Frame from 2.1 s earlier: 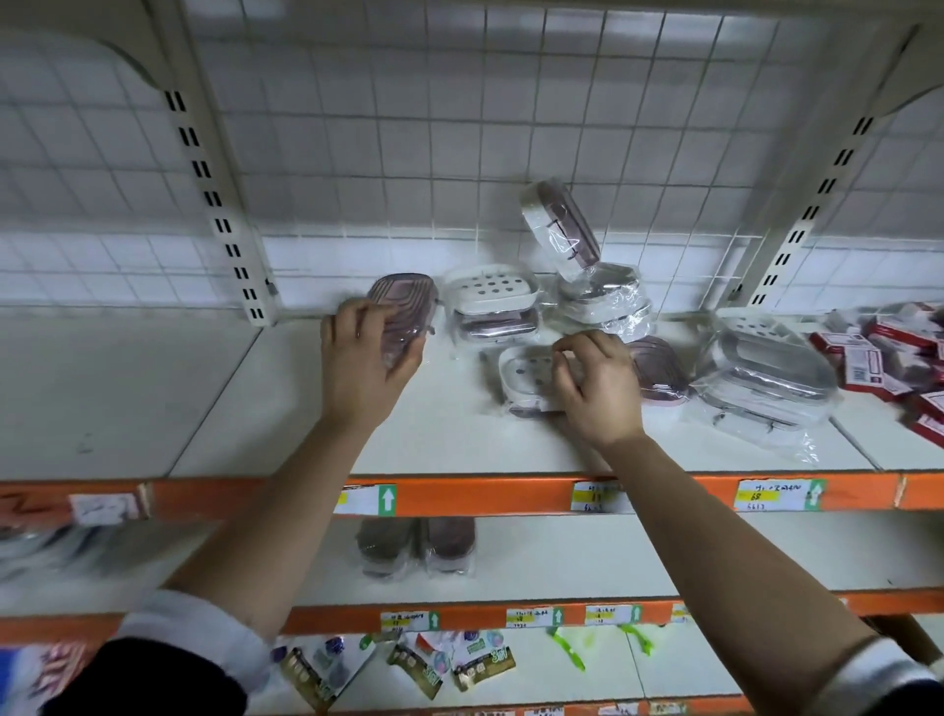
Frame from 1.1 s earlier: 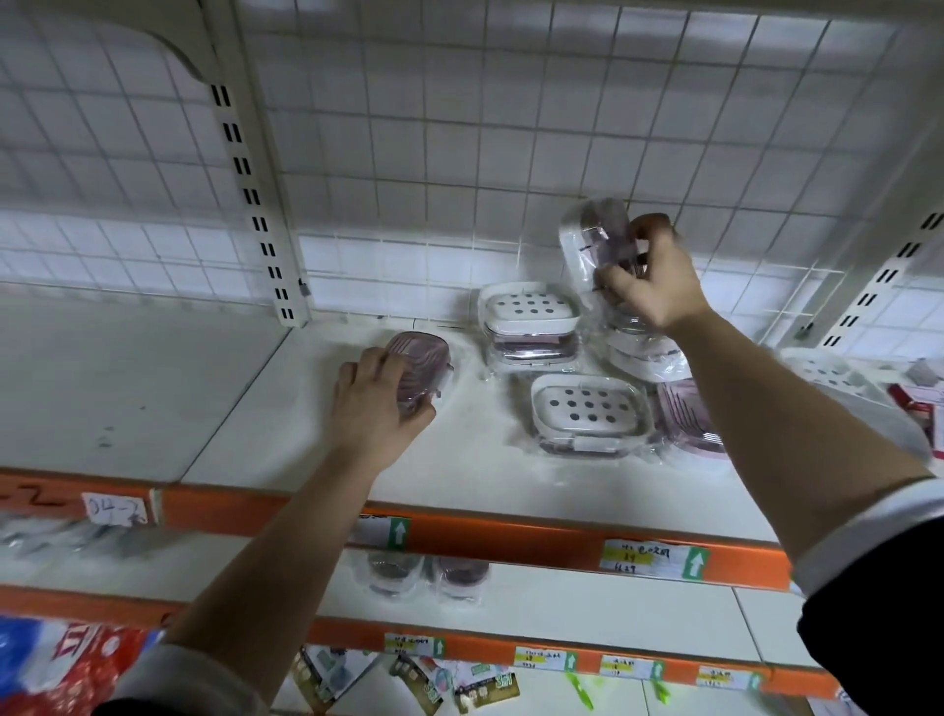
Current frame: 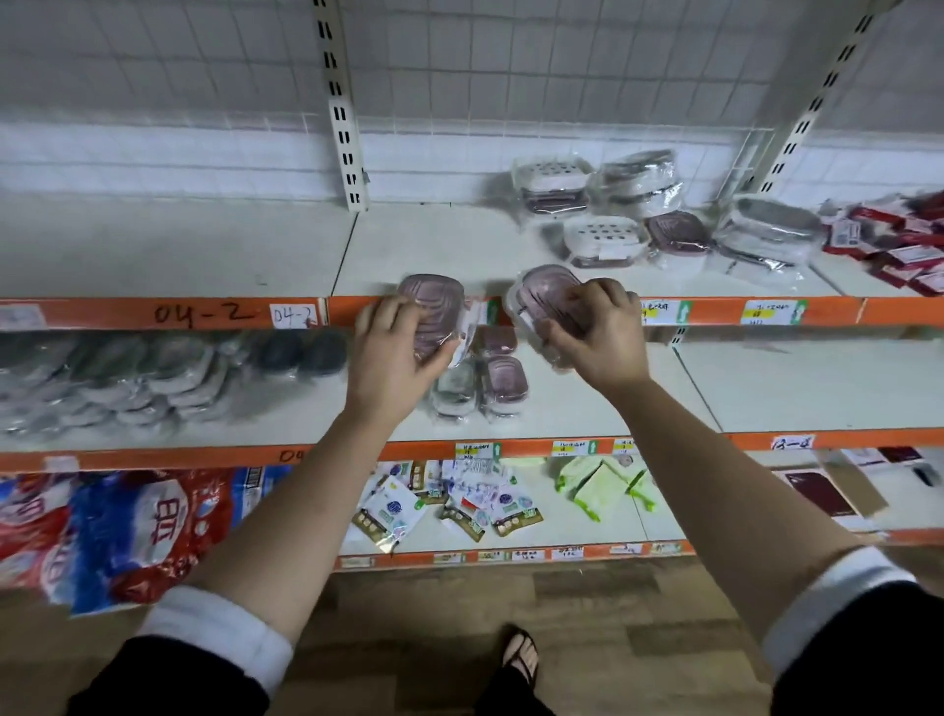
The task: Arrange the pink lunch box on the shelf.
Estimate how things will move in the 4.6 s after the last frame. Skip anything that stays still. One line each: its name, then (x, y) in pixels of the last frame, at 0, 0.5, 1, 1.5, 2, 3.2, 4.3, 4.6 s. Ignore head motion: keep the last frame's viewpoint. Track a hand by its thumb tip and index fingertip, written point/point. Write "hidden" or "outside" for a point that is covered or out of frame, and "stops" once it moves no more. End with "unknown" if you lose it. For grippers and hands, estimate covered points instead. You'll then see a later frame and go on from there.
pink-lidded box in plastic wrap: (434, 314) (435, 395) (459, 418) (456, 441) (449, 402) (454, 323) (455, 333) (455, 333)
pink-lidded box in plastic wrap: (547, 306) (569, 383) (581, 416) (573, 445) (537, 406) (518, 379) (500, 332) (500, 332)
left hand: (449, 341)/(417, 320) (458, 423)/(428, 402) (484, 443)/(453, 426) (479, 467)/(452, 451) (474, 417)/(452, 406) (472, 358)/(462, 344) (470, 401)/(455, 391) (448, 403)/(432, 396)
right hand: (547, 327)/(571, 307) (565, 400)/(590, 384) (576, 429)/(601, 421) (568, 453)/(590, 451) (534, 414)/(550, 412) (521, 402)/(530, 393) (499, 372)/(500, 357) (487, 393)/(486, 379)

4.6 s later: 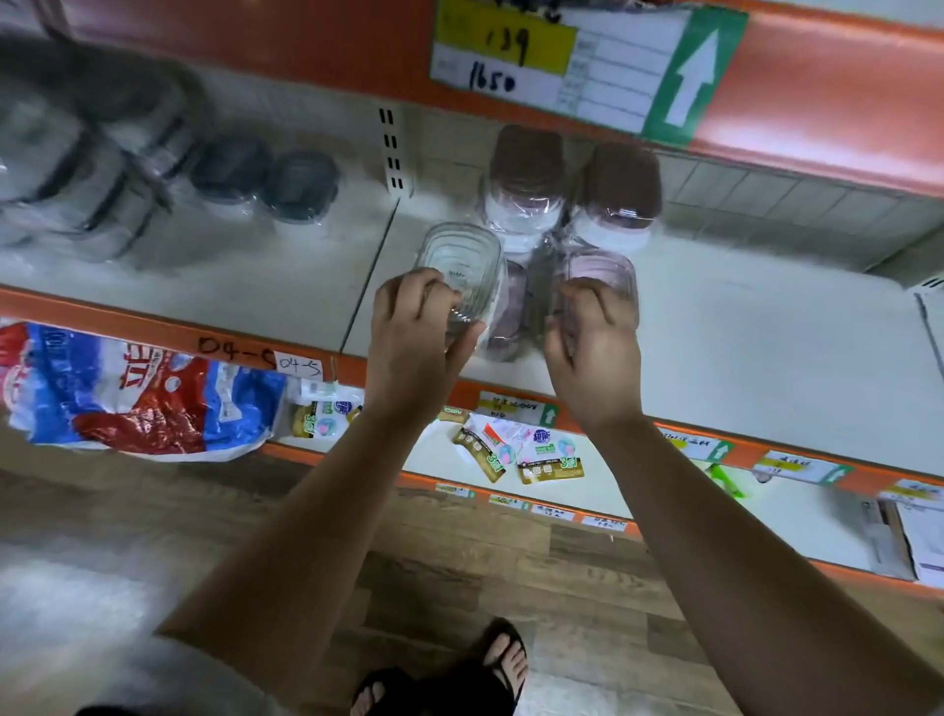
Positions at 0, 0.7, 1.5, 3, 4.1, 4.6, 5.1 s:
pale green-lidded box: (459, 272) outside outside hidden hidden hidden hidden
left hand: (474, 323)/(447, 302) (28, 283)/(17, 267) outside unknown
right hand: (556, 320)/(561, 290) (185, 286)/(189, 260) (72, 270)/(77, 246) outside outside outside outside

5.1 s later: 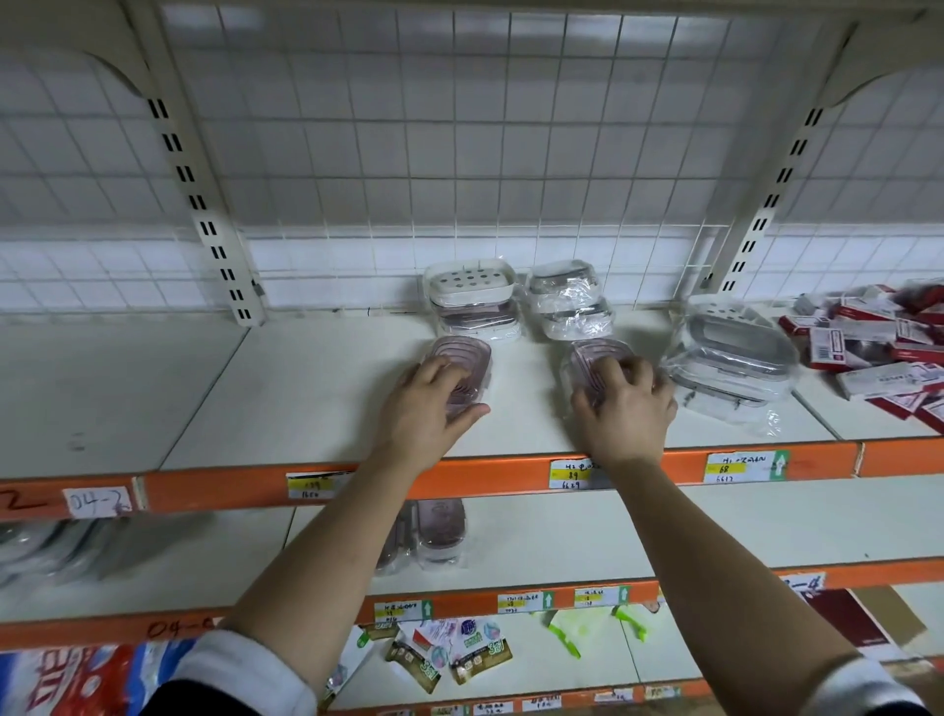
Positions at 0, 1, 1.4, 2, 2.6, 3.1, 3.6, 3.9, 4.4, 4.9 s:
pink-lidded box with perforated white base: (457, 371) (351, 511) (311, 642) (368, 536) (374, 519) stops
pink-lidded box in plastic wrap: (600, 369) (493, 519) (449, 638) (451, 560) (435, 508) stops
left hand: (481, 406)/(462, 376) (358, 565)/(345, 515) (308, 704)/(294, 651) (379, 567)/(364, 544) (378, 565)/(378, 542) (362, 610)/(369, 592) (318, 645)/(315, 636) (360, 521)/(359, 517) (479, 373)/(472, 376) (475, 359)/(471, 364)
right hand: (581, 393)/(597, 382) (480, 556)/(515, 524) (436, 675)/(467, 647) (443, 579)/(462, 563) (421, 518)/(444, 505) (430, 556)/(438, 540) (453, 604)/(467, 582) (506, 490)/(519, 472) (556, 355)/(563, 327) (532, 312)/(563, 302)

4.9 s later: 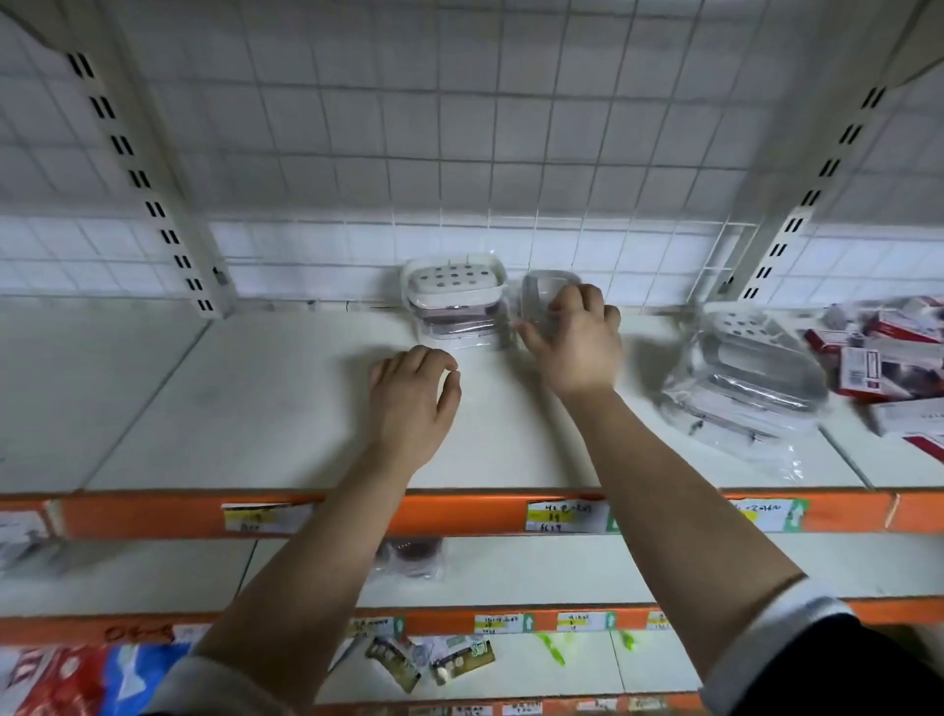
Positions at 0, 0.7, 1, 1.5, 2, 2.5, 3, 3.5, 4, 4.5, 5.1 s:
gray-lidded box in plastic wrap: (547, 298) (637, 429) (659, 456) (681, 561) outside (592, 663) (587, 595) (572, 574) (512, 500) (496, 484) (504, 497)
gray-lidded box in plastic wrap: (557, 341) (566, 325) (566, 346) (506, 466) outside (496, 629) (501, 502) stops
left hand: (450, 375)/(448, 378) (560, 359)/(572, 325) (578, 377)/(559, 356) (539, 494)/(496, 450) outside (516, 665)/(490, 625) (520, 514)/(499, 496) (515, 539)/(505, 516) (494, 571)/(486, 575) (493, 573)/(485, 576) (524, 667)/(517, 656)
right hand: (520, 320)/(557, 310) (623, 462)/(645, 444) (639, 490)/(661, 468) (672, 599)/(700, 563) outside (585, 677)/(600, 653) (586, 610)/(597, 592) (572, 585)/(584, 570) (508, 499)/(522, 492) (497, 500)/(503, 476) (589, 623)/(591, 601)

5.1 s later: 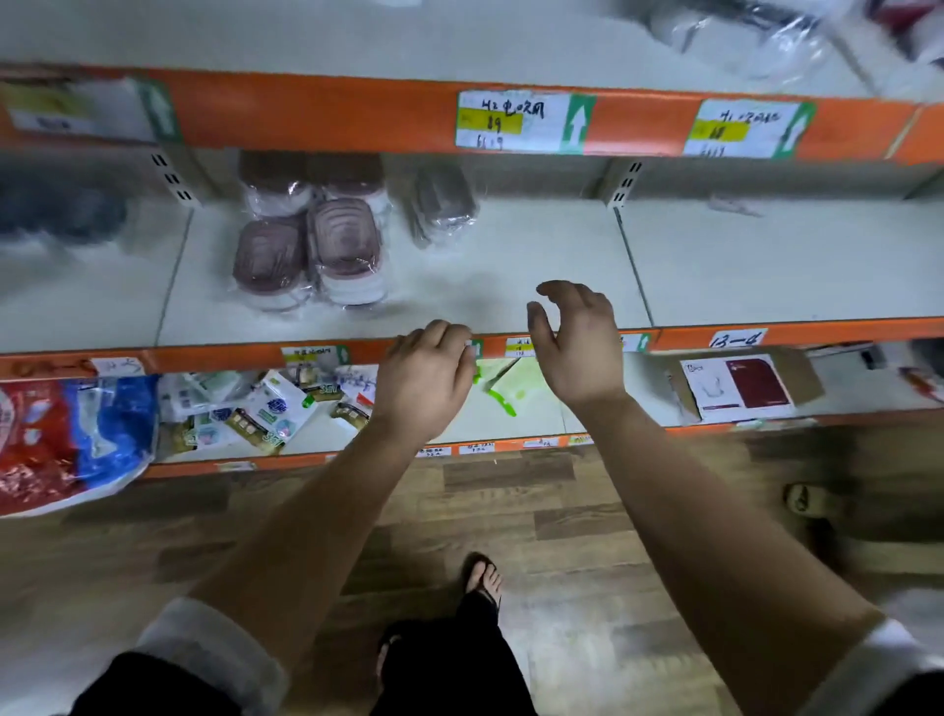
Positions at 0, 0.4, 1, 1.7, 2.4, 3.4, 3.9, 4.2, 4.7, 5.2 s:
gray-lidded box in plastic wrap: outside outside outside outside outside (624, 349) (572, 331) (566, 333) (509, 290) (449, 249)
gray-lidded box in plastic wrap: (737, 41) (737, 41) (737, 41) outside (736, 0) (470, 358) (459, 299) (463, 265) (462, 287) (462, 287)
left hand: (465, 348)/(460, 346) (570, 255)/(555, 243) outside/(706, 9) (702, 18)/outside (704, 50)/outside (498, 382)/(446, 350) (485, 320)/(448, 302) (483, 284)/(447, 268) (428, 339)/(418, 327) (421, 349)/(412, 333)
right hand: (537, 304)/(542, 290) (724, 224)/(718, 205) outside outside outside (614, 374)/(637, 350) (568, 351)/(582, 335) (566, 353)/(579, 338) (505, 305)/(523, 294) (433, 258)/(452, 258)

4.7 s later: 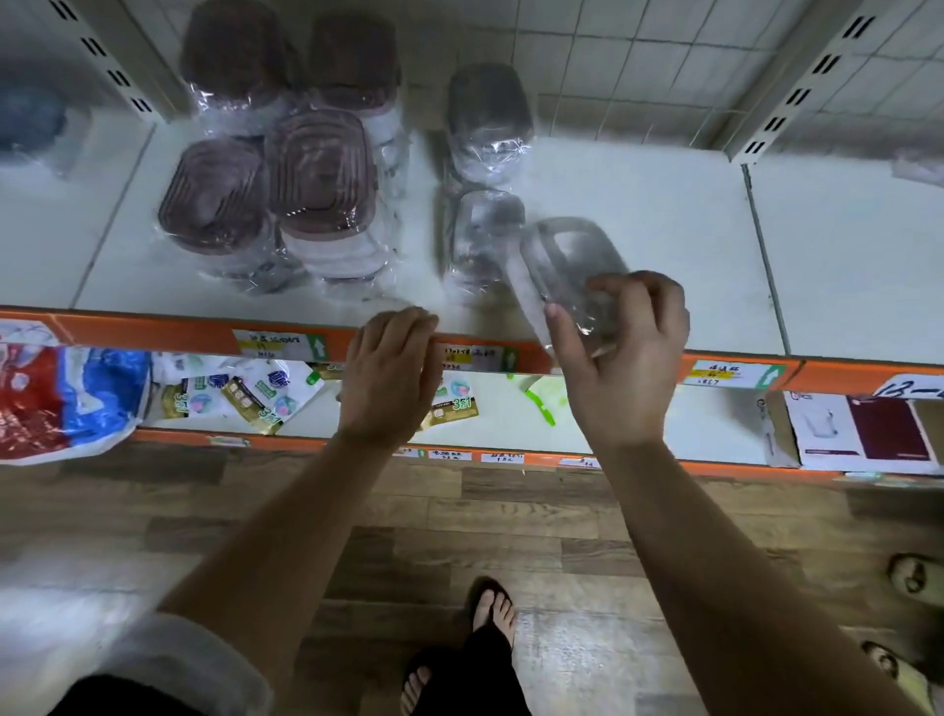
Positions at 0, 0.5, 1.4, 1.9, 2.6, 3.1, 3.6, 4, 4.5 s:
gray-lidded box in plastic wrap: (568, 283) (477, 207) (497, 224) stops
left hand: (435, 343)/(426, 321) (425, 355)/(416, 328) (459, 405)/(431, 298) unknown
right hand: (557, 307)/(589, 290) (451, 220)/(484, 222) outside unknown

